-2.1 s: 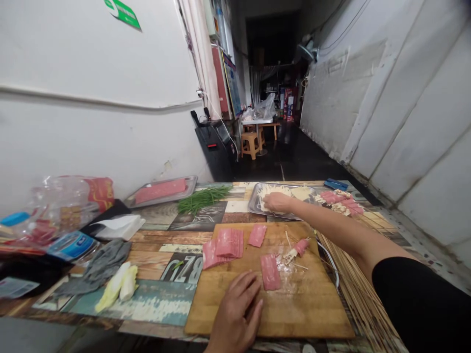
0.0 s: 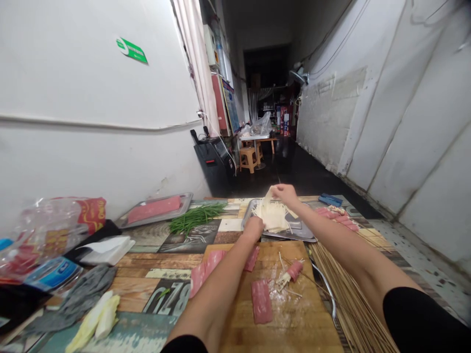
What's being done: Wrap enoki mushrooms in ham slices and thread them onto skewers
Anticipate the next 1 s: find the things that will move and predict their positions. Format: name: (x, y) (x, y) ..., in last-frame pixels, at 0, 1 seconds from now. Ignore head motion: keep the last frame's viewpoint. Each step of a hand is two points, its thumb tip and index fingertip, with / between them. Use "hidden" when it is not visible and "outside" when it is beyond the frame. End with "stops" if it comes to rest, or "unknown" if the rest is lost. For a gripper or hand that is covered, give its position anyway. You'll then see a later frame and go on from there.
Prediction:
left hand: (263, 225)/(262, 228) (276, 199)/(274, 197)

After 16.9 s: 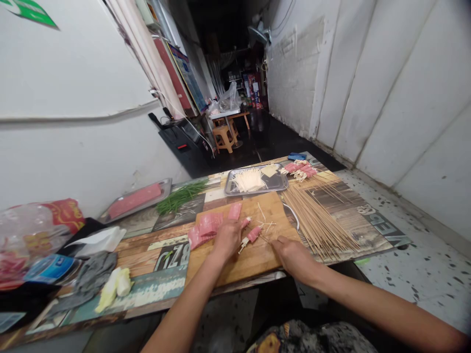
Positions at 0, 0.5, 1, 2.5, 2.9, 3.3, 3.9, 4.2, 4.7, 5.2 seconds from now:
pink ham slice: hidden hidden (251, 224) hidden hidden (268, 204) stops
pink ham slice: (235, 211) (235, 211) (235, 211) hidden (233, 210) (234, 213) (249, 210) (255, 243) stops
skewer with ham and enoki roll: (254, 234) (248, 230) (255, 228) hidden (271, 208) stops
small bunch of enoki mushrooms: hidden hidden hidden hidden hidden hidden hidden hidden (238, 180) (243, 160)
right hand: (280, 250)/(274, 250) (272, 245)/(267, 245) (277, 242)/(271, 240) unknown

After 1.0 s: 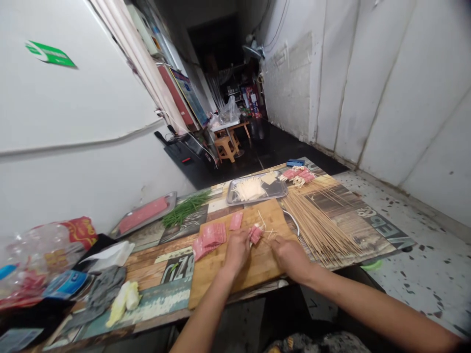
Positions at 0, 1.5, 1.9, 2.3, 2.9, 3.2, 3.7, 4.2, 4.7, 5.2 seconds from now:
pink ham slice: (252, 232) hidden hidden (269, 212) stops
pink ham slice: (236, 221) hidden (235, 219) (235, 222) (248, 219) (256, 252) stops
skewer with ham and enoki roll: (256, 236) hidden (271, 216) stops
small bunch of enoki mushrooms: hidden hidden hidden hidden hidden hidden (239, 189) (241, 170) (235, 216) (234, 230)
left hand: (252, 230)/(255, 238) (235, 246)/(238, 236) (240, 232)/(241, 224) (240, 235)/(243, 223) (233, 244)/(237, 234) (229, 256)/(233, 248) (229, 258)/(234, 249) (226, 254)/(230, 243) (237, 222)/(239, 216) (234, 228)/(238, 225)

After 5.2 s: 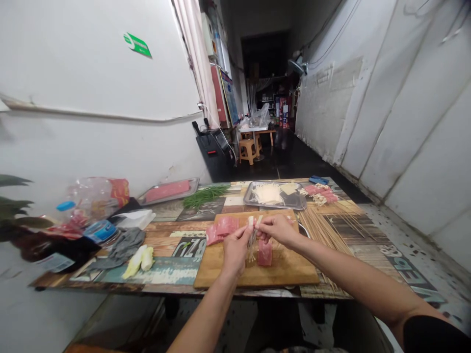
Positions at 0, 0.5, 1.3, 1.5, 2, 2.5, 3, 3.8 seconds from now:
small bunch of enoki mushrooms: (252, 227) (261, 236) (265, 245) (262, 244) (270, 243) (271, 239) (264, 249) (267, 255)
left hand: (254, 225)/(256, 224) (260, 235)/(261, 231) (265, 247)/(263, 259) (266, 245)/(266, 255) (268, 244)/(273, 243) (268, 242)/(273, 235) (265, 249)/(266, 250) (263, 265)/(270, 257)
right hand: (251, 226)/(258, 235) (256, 230)/(260, 237) (269, 242)/(268, 239) (263, 246)/(267, 247) (272, 245)/(276, 250) (269, 238)/(271, 243) (264, 249)/(267, 253) (269, 263)/(268, 264)

